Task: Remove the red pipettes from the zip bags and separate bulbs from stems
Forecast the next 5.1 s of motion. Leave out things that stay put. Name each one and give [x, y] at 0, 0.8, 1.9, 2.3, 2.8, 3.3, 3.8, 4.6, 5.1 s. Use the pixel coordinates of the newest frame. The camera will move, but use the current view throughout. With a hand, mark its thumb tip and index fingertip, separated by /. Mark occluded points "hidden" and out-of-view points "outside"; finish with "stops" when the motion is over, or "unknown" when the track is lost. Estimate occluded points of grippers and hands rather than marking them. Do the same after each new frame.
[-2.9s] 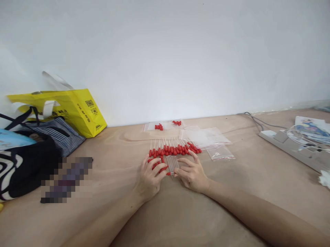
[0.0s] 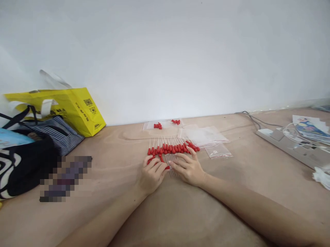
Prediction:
red rubber pipette bulb: [168, 167] [168, 171] [149, 167] [150, 159] [150, 159] hidden hidden hidden hidden
clear glass pipette stem: [173, 167] [174, 170] [178, 166] [178, 166] [179, 166] hidden hidden hidden hidden
red rubber pipette bulb: hidden hidden hidden hidden [189, 145] [178, 145] [161, 162] [171, 170] [151, 161]
clear glass pipette stem: hidden hidden hidden hidden [184, 140] [171, 139] [171, 151] [176, 170] [182, 161]
left hand: [168, 168]/[167, 169] [163, 170]/[168, 171] [157, 169]/[150, 169] [154, 161]/[146, 159] [151, 159]/[146, 159] [158, 162]/[160, 159] [163, 164]/[161, 166] [167, 170]/[170, 170] [154, 168]/[157, 167]
right hand: [175, 167]/[169, 164] [175, 169]/[174, 169] [180, 164]/[177, 164] [181, 163]/[178, 162] [191, 142]/[192, 144] [181, 146]/[181, 151] [175, 166]/[175, 163] [176, 168]/[175, 169] [185, 162]/[183, 162]

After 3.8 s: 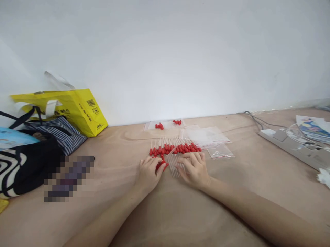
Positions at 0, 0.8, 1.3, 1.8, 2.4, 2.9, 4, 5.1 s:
red rubber pipette bulb: [163, 163] [173, 170] [153, 161] [142, 159] [151, 168] hidden hidden hidden
clear glass pipette stem: [172, 152] [178, 170] [184, 161] [183, 161] [180, 163] [182, 165] hidden hidden
red rubber pipette bulb: hidden hidden hidden hidden hidden [197, 147] [172, 168] [169, 172]
clear glass pipette stem: hidden hidden hidden hidden hidden hidden [165, 156] [175, 172]
left hand: [165, 165]/[163, 166] [168, 170]/[171, 170] [156, 168]/[158, 167] [146, 158]/[140, 161] [157, 169]/[154, 168] [155, 170]/[152, 168] [170, 168]/[173, 168] [170, 172]/[172, 170]
right hand: [177, 166]/[176, 163] [178, 168]/[177, 170] [187, 162]/[185, 162] [188, 161]/[182, 161] [182, 163]/[180, 165] [197, 149]/[195, 147] [176, 174]/[173, 170] [178, 170]/[175, 171]

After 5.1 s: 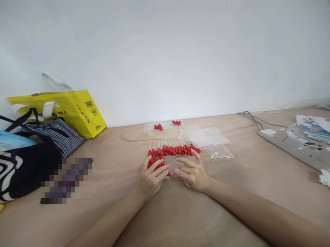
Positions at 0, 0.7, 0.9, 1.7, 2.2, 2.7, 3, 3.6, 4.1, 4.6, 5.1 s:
red rubber pipette bulb: [168, 174] [153, 161] [146, 161] [149, 162] hidden hidden hidden hidden hidden hidden hidden
clear glass pipette stem: [174, 174] [178, 167] [181, 157] [181, 165] [182, 166] [182, 167] [182, 167] hidden hidden hidden hidden
red rubber pipette bulb: hidden hidden hidden hidden [177, 171] [198, 157] [199, 157] stops
red rubber pipette bulb: hidden hidden hidden hidden hidden hidden [193, 146] [172, 157] [163, 163] [170, 169] [168, 171]
clear glass pipette stem: hidden hidden hidden hidden hidden hidden hidden [164, 151] [171, 162] [175, 168] [173, 171]
left hand: [169, 174]/[171, 171] [157, 169]/[161, 168] [147, 162]/[148, 158] [149, 164]/[150, 162] [172, 174]/[172, 169] [162, 168]/[163, 167] [162, 168]/[163, 169] [167, 163]/[170, 163] [162, 163]/[163, 163] [165, 169]/[171, 166] [159, 171]/[165, 171]
right hand: [177, 172]/[174, 173] [181, 167]/[179, 167] [188, 162]/[182, 159] [183, 163]/[179, 162] [182, 169]/[178, 168] [198, 151]/[197, 150] [194, 147]/[196, 149] [177, 159]/[177, 162] [177, 168]/[174, 161] [178, 168]/[172, 167] [177, 168]/[175, 169]

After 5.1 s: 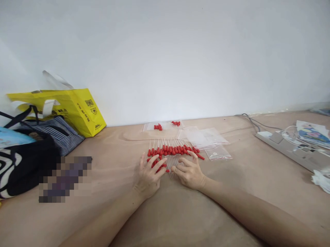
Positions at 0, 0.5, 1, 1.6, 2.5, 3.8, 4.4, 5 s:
red rubber pipette bulb: [167, 170] [142, 161] [146, 164] hidden hidden hidden hidden hidden
clear glass pipette stem: [173, 170] [168, 153] [165, 160] [169, 168] hidden hidden hidden hidden
red rubber pipette bulb: hidden hidden hidden [196, 151] [188, 148] [179, 170] [166, 166] [170, 171]
clear glass pipette stem: hidden hidden hidden hidden [182, 143] [170, 161] [173, 154] [179, 170]
left hand: [159, 171]/[164, 170] [145, 160]/[142, 160] [145, 160]/[144, 164] [162, 169]/[161, 170] [155, 162]/[156, 162] [140, 159]/[140, 162] [168, 168]/[168, 168] [166, 174]/[166, 169]
right hand: [177, 168]/[174, 169] [179, 163]/[170, 157] [165, 167]/[163, 169] [200, 148]/[201, 149] [191, 149]/[193, 154] [186, 177]/[185, 176] [180, 169]/[180, 167] [181, 170]/[179, 171]

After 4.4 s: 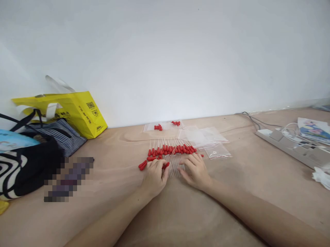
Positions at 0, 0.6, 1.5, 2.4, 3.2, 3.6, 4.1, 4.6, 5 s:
red rubber pipette bulb: [166, 165] [170, 170] [169, 171] [161, 172] [160, 168] [166, 170] [190, 157] hidden hidden
clear glass pipette stem: [173, 153] [178, 169] [179, 171] [179, 162] [181, 164] [182, 165] [184, 166] hidden hidden
red rubber pipette bulb: hidden hidden hidden hidden hidden hidden hidden [188, 151] [181, 152]
left hand: [168, 167]/[168, 167] [166, 173]/[166, 168] [160, 173]/[159, 166] [158, 172]/[160, 173] [160, 169]/[159, 169] [166, 171]/[164, 170] [161, 166]/[160, 163] [161, 167]/[161, 167] [163, 165]/[166, 164]
right hand: [180, 168]/[179, 166] [181, 168]/[179, 169] [178, 172]/[176, 172] [185, 165]/[179, 163] [182, 163]/[180, 161] [177, 171]/[174, 165] [195, 159]/[193, 159] [185, 152]/[185, 149] [183, 155]/[181, 154]

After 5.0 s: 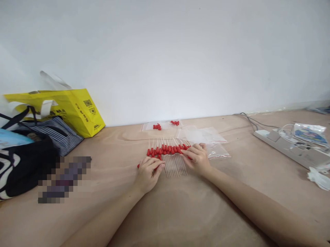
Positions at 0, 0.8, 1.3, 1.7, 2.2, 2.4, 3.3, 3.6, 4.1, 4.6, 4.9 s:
red rubber pipette bulb: [180, 152] [166, 168] [166, 169] [166, 169] [164, 168] [152, 163] [148, 162] hidden hidden hidden hidden
clear glass pipette stem: [175, 144] [171, 167] [172, 168] [172, 169] [175, 169] [184, 155] [182, 164] [184, 165] hidden hidden hidden
red rubber pipette bulb: hidden hidden hidden hidden hidden hidden hidden hidden [171, 151] [166, 163] [164, 163]
clear glass pipette stem: hidden hidden hidden hidden hidden hidden hidden hidden [169, 143] [165, 151] [173, 153]
left hand: [162, 165]/[165, 164] [167, 169]/[168, 167] [165, 170]/[165, 171] [163, 170]/[165, 172] [162, 169]/[164, 168] [155, 166]/[157, 161] [154, 161]/[149, 162] [154, 161]/[150, 159] [154, 162]/[154, 162] [165, 164]/[170, 161] [165, 165]/[166, 163]
right hand: [182, 155]/[180, 154] [173, 166]/[168, 164] [173, 167]/[173, 168] [172, 168]/[173, 168] [178, 167]/[177, 168] [189, 159]/[185, 157] [183, 163]/[181, 162] [184, 156]/[182, 156] [172, 151]/[171, 151] [169, 172]/[165, 173] [179, 167]/[172, 163]

